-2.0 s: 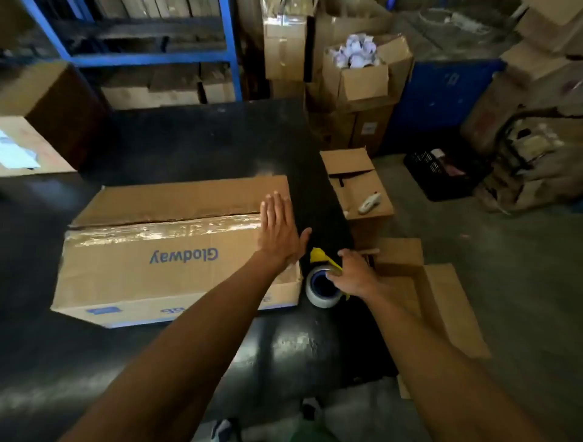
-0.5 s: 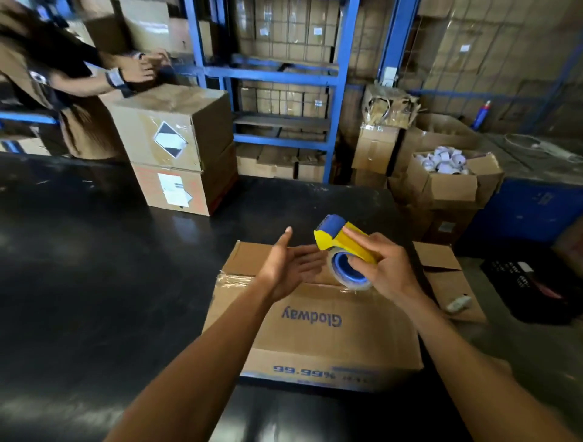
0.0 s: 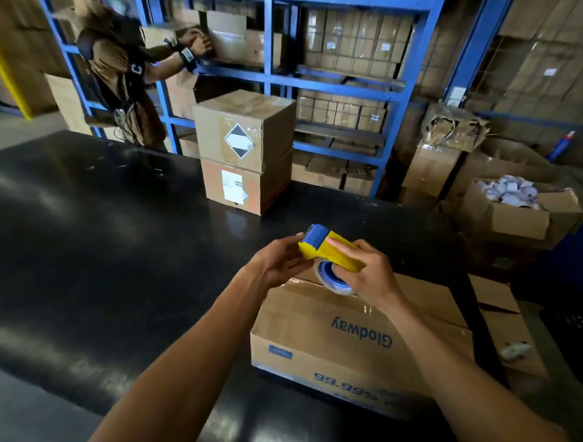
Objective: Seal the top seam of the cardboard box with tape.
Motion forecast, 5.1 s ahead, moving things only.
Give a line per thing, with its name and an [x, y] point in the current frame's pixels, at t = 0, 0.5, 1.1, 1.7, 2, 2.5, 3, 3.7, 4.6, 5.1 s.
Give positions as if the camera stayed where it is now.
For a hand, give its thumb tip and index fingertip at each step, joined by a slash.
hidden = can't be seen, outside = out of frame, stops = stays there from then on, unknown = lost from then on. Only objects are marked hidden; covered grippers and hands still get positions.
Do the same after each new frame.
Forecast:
Glodway cardboard box: [360, 337] [360, 337] [360, 337] [367, 336] [369, 336] [376, 340] [367, 340] [373, 343] [374, 336] [378, 336]
yellow and blue tape cutter with tape roll: [332, 260] [346, 278] [340, 292] [337, 292] [338, 294] [396, 314] [401, 314] [457, 336] [526, 364] [516, 377]
left hand: [306, 237]/[313, 244] [278, 261]/[275, 267] [280, 287]/[275, 293] [302, 290]/[293, 271] [307, 297]/[294, 275] [315, 299]/[298, 275] [372, 333]/[362, 301] [419, 349]/[407, 313] [475, 376]/[461, 334] [478, 377]/[461, 335]
right hand: [339, 270]/[334, 240] [343, 287]/[332, 264] [333, 299]/[323, 282] [332, 299]/[320, 283] [333, 298]/[320, 282] [393, 319]/[374, 304] [400, 320]/[377, 304] [454, 341]/[430, 323] [526, 369]/[499, 346] [522, 395]/[494, 368]

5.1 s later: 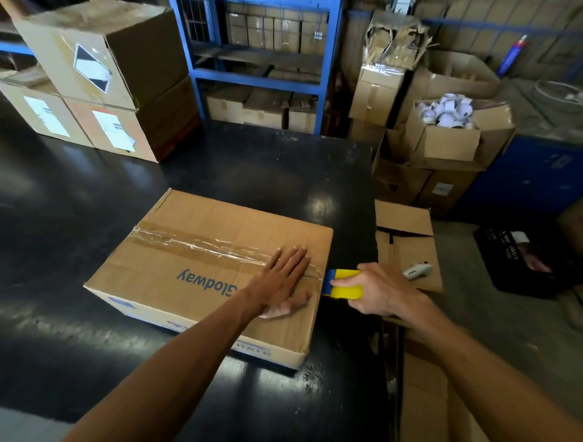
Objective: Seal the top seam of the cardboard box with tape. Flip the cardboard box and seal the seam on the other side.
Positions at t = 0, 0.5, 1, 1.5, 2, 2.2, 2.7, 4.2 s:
Glodway cardboard box: [217, 269] [218, 270] [233, 272] [226, 277] [200, 289] stops
yellow and blue tape cutter with tape roll: [346, 285] [365, 286] [335, 270] [269, 311] [198, 349] [167, 356] [153, 359] [192, 360]
left hand: [310, 291]/[307, 254] [329, 274]/[297, 240] [267, 350]/[289, 290] [218, 362]/[265, 320] [141, 286]/[184, 301] [132, 294]/[164, 301] [129, 319]/[126, 313] [124, 323]/[128, 290]
right hand: [347, 300]/[330, 280] [359, 287]/[352, 267] [331, 260]/[339, 237] [262, 300]/[274, 270] [196, 370]/[193, 323] [169, 377]/[157, 331] [152, 388]/[143, 340] [192, 382]/[176, 349]

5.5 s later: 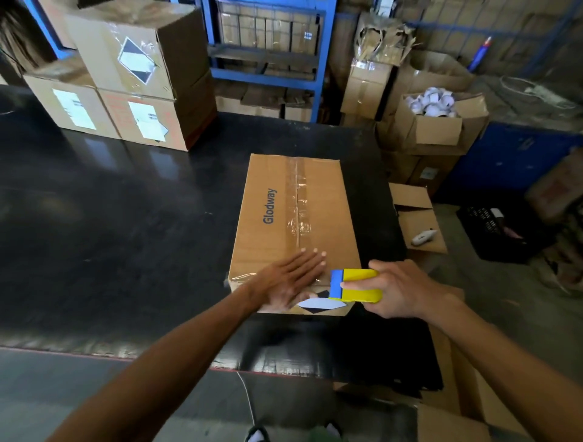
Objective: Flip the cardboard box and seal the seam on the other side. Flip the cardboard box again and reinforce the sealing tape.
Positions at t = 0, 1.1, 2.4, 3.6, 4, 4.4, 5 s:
Glodway cardboard box: [294, 230] [306, 231] [284, 236] [251, 236] [266, 227] [318, 237] [320, 234]
yellow and blue tape cutter with tape roll: [357, 286] [378, 305] [352, 232] [365, 235] [360, 242] [341, 236] [356, 247]
left hand: [311, 290]/[320, 260] [327, 290]/[333, 263] [320, 287]/[286, 239] [364, 277]/[322, 240] [323, 299]/[323, 248] [323, 296]/[324, 253] [332, 298]/[327, 250]
right hand: [359, 300]/[339, 277] [396, 337]/[376, 314] [346, 219]/[350, 204] [360, 220]/[373, 207] [352, 227]/[365, 215] [334, 224]/[344, 209] [349, 235]/[359, 219]

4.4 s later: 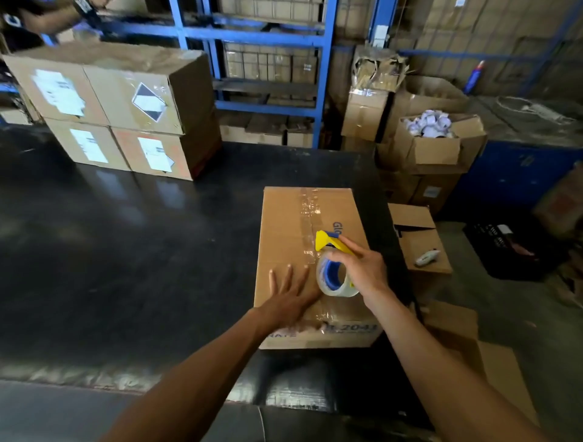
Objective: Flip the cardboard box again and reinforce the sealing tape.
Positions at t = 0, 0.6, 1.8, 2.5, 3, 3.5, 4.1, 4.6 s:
Glodway cardboard box: [314, 264] [316, 261] [304, 258] stops
yellow and blue tape cutter with tape roll: [336, 264] [351, 275] [329, 269] [300, 279] [322, 303] [317, 309] stops
left hand: [321, 325]/[322, 280] [330, 326]/[324, 276] [271, 231]/[295, 252] [276, 268]/[280, 265] [246, 287]/[246, 284] [247, 291]/[248, 286] [256, 296]/[254, 269] [270, 303]/[280, 282]
right hand: [328, 252]/[338, 237] [343, 263]/[353, 247] [324, 279]/[327, 248] [301, 298]/[293, 264] [325, 322]/[311, 297] [319, 330]/[309, 307] [310, 323]/[299, 298] [320, 338]/[306, 311]

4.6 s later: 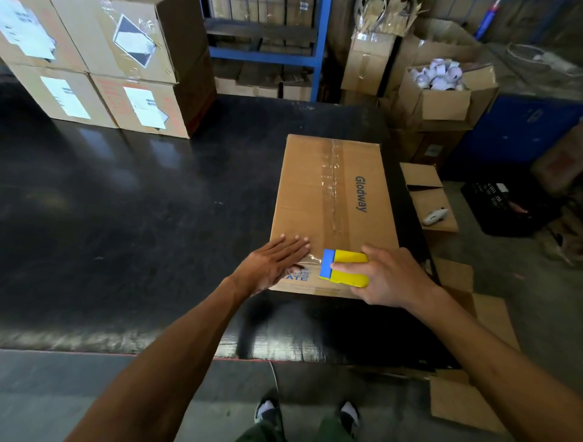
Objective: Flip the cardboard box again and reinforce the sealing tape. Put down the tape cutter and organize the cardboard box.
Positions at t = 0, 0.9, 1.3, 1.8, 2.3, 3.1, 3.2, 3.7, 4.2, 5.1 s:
Glodway cardboard box: [332, 214] [341, 212] [341, 212] [344, 213] [343, 211] [350, 215] [351, 215] [350, 213] [350, 212] [328, 208]
yellow and blue tape cutter with tape roll: [346, 268] [392, 266] [400, 267] [446, 272] [454, 272] [445, 286] [441, 287] [468, 285] [442, 295] [432, 271]
left hand: [297, 266]/[305, 244] [325, 265]/[332, 234] [338, 270]/[343, 240] [337, 271]/[343, 240] [369, 275]/[372, 246] [373, 272]/[375, 243] [374, 272]/[376, 243] [408, 275]/[404, 258] [412, 264]/[385, 226] [333, 215]/[314, 198]
right hand: [355, 298]/[338, 272] [390, 295]/[366, 272] [393, 307]/[372, 280] [433, 305]/[409, 277] [432, 301]/[408, 275] [433, 314]/[414, 290] [429, 317]/[410, 291] [432, 276]/[430, 266] [426, 286]/[427, 279] [365, 228]/[369, 207]

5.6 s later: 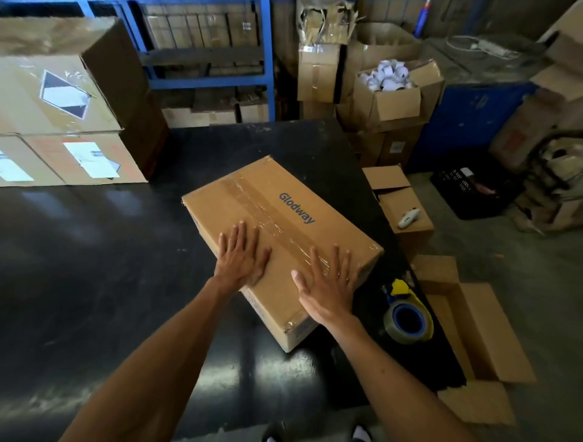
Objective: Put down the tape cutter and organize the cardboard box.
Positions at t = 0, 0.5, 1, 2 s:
left hand: [269, 247]/[253, 226] [283, 279]/[277, 245] [278, 269]/[261, 235] [283, 270]/[261, 241]
right hand: [296, 270]/[316, 247] [326, 255]/[338, 230] [323, 274]/[325, 238] [327, 265]/[327, 233]

